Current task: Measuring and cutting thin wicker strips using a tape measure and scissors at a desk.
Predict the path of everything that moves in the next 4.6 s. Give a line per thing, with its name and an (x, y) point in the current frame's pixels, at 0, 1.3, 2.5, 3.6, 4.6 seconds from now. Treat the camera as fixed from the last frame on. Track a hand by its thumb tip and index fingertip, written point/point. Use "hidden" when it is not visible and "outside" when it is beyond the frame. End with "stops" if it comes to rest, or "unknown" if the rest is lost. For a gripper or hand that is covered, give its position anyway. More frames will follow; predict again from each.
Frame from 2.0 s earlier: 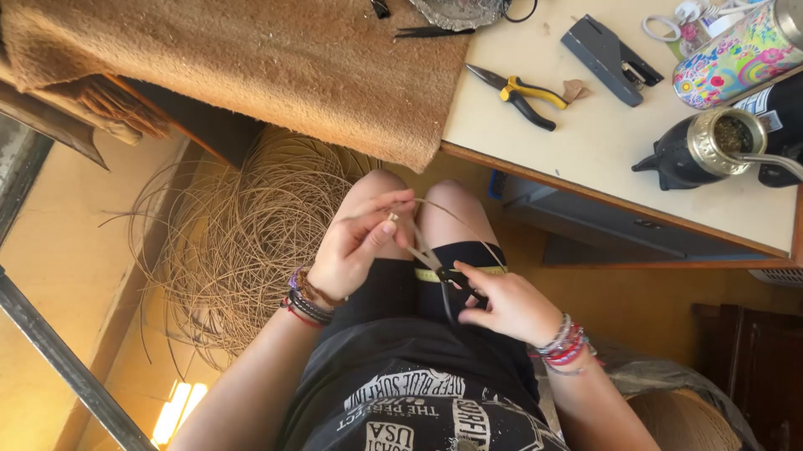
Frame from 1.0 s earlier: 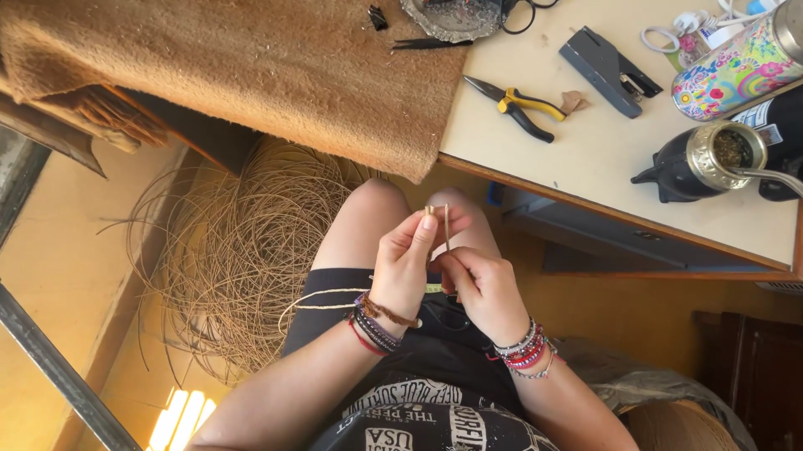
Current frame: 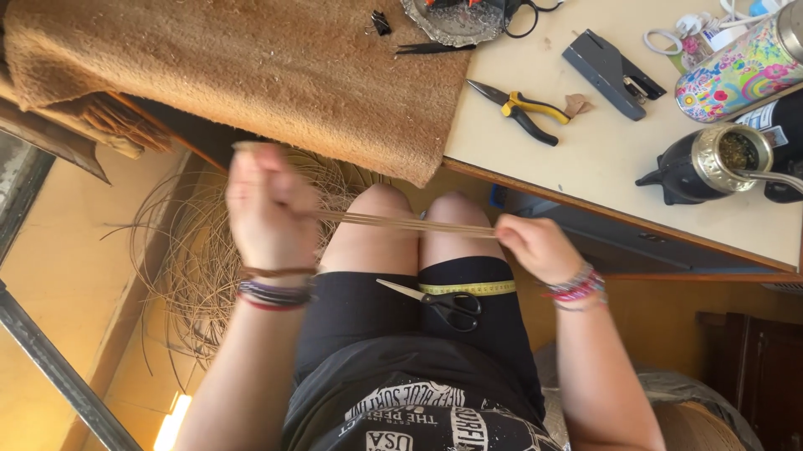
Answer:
bundle of thin wicker strips: (376, 222) (385, 285) (428, 267) (409, 232) (391, 290)
left hand: (245, 151)/(276, 168) (475, 309)/(469, 238) (424, 264)/(416, 218) (360, 234)/(351, 236) (480, 309)/(473, 262)
right hand: (497, 233)/(497, 239) (502, 296)/(511, 301) (530, 282)/(532, 283) (557, 269)/(558, 278) (471, 292)/(475, 292)

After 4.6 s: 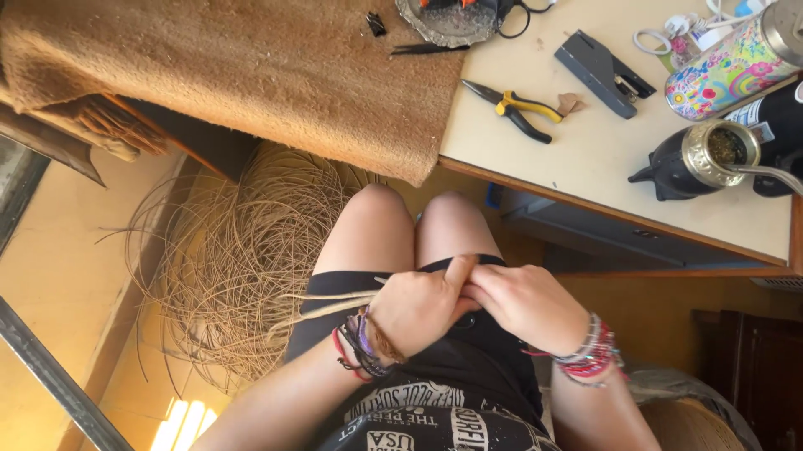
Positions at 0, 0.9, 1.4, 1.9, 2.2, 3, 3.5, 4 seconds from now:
black-handled scissors: (454, 299) (454, 299) (454, 299) (432, 294) (465, 291) (485, 289) (487, 291) (446, 307)
bundle of thin wicker strips: (389, 291) (446, 272) (440, 253) (398, 226) (397, 226) (438, 289) (451, 304) (400, 233)
left hand: (479, 309)/(471, 262) (438, 279)/(429, 280) (440, 259)/(429, 258) (396, 232)/(396, 245) (391, 234)/(398, 246) (438, 297)/(432, 304) (452, 315)/(446, 330) (396, 242)/(402, 255)
right hand: (470, 291)/(473, 291) (506, 277)/(492, 269) (483, 254)/(483, 232) (452, 319)/(444, 293) (463, 333)/(454, 306) (462, 329)/(456, 310) (463, 330)/(453, 318) (462, 351)/(452, 290)

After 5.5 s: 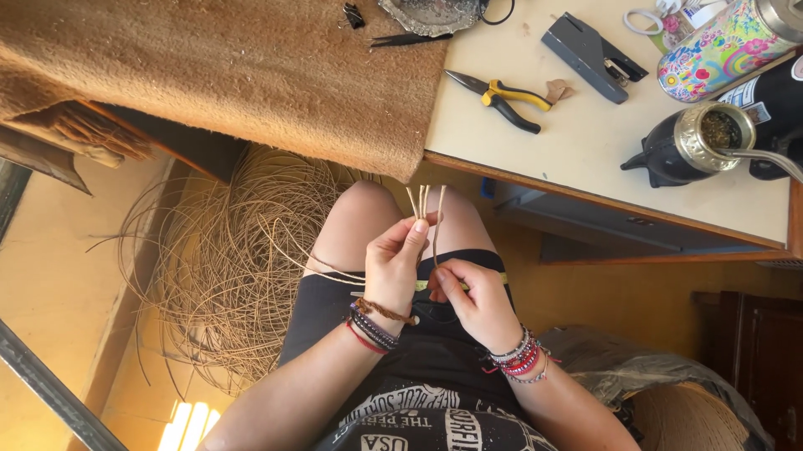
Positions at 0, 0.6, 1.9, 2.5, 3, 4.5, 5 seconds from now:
bundle of thin wicker strips: (419, 215) (440, 217) (402, 219) (438, 271) (421, 271) (420, 256) (413, 242)
left hand: (424, 220)/(434, 216) (443, 224)/(457, 226) (321, 218)/(322, 219) (414, 280)/(432, 265) (417, 272)/(396, 214) (350, 256)/(342, 219) (351, 243)/(354, 242)
right hand: (437, 269)/(428, 288) (438, 243)/(431, 234) (573, 258)/(584, 283) (523, 285)/(523, 294) (534, 283)/(541, 297) (563, 277)/(573, 292) (587, 283)/(589, 299)

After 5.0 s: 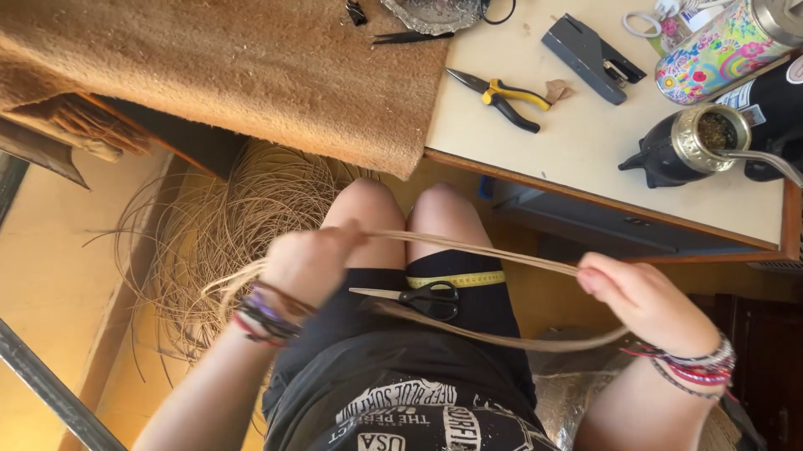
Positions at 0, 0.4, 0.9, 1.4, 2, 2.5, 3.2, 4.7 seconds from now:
black-handled scissors: (413, 298) (413, 298) (413, 298) (413, 298) (413, 298) (418, 296) (460, 283) (426, 311)
bundle of thin wicker strips: (414, 238) (388, 288) (400, 263) (409, 255) (416, 233) (387, 214) (420, 277) (395, 217)
left hand: (352, 239)/(355, 238) (483, 296)/(457, 283) (407, 291)/(398, 213) (370, 260)/(367, 263) (417, 241)/(408, 244) (385, 222)/(383, 247) (424, 280)/(414, 294) (396, 231)/(408, 248)
right hand: (586, 280)/(589, 296) (471, 289)/(495, 295) (508, 276)/(508, 279) (538, 271)/(536, 277) (471, 249)/(472, 231) (446, 314)/(429, 288) (453, 310)/(444, 296) (458, 247)/(450, 269)

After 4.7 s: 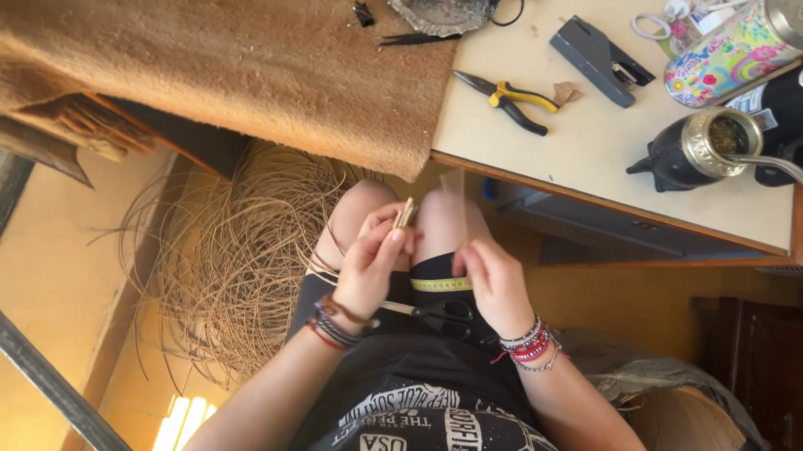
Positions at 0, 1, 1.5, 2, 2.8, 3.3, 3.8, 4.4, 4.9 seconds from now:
bundle of thin wicker strips: (401, 219) (435, 248) (418, 224) (427, 222) (433, 211) (421, 239) (415, 228) (411, 228) (386, 285)
left hand: (402, 233)/(414, 250) (435, 247)/(442, 271) (423, 225)/(441, 244) (430, 222)/(451, 236) (408, 207)/(446, 181) (413, 235)/(401, 237) (327, 237)/(303, 231) (339, 232)/(349, 229) (490, 310)/(489, 236)
right hand: (464, 250)/(456, 271) (470, 261)/(464, 281) (472, 264)/(467, 284) (442, 270)/(440, 292) (459, 229)/(470, 233) (476, 252)/(483, 243) (534, 271)/(539, 272) (557, 261)/(567, 268) (483, 293)/(510, 295)

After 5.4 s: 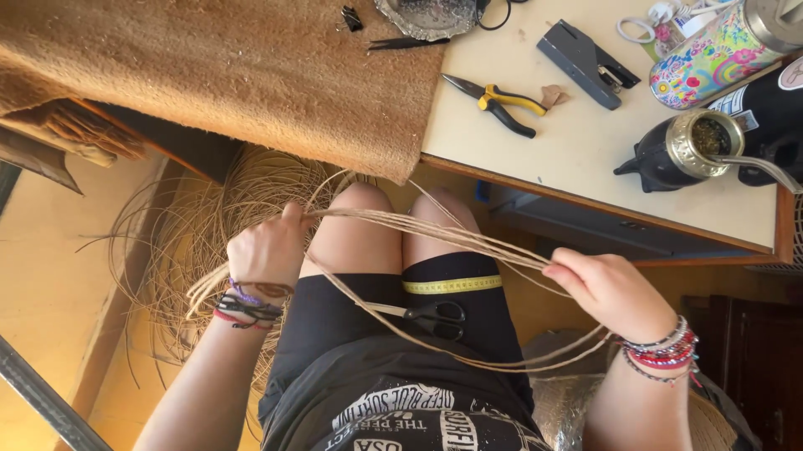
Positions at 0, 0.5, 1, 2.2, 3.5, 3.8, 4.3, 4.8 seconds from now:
bundle of thin wicker strips: (401, 223) (418, 248) (413, 267) (440, 268) (441, 254) (437, 254) (444, 262) (398, 230)
left hand: (316, 218)/(290, 231) (395, 224)/(396, 241) (452, 311)/(453, 216) (430, 282)/(419, 265) (421, 263)/(411, 268) (420, 264)/(410, 267) (427, 275)/(435, 270) (397, 245)/(399, 260)
right hand: (548, 273)/(562, 282) (524, 271)/(524, 270) (496, 288)/(508, 288) (505, 270)/(508, 277) (500, 248)/(494, 253) (493, 245)/(483, 243) (498, 235)/(494, 232) (455, 332)/(448, 335)

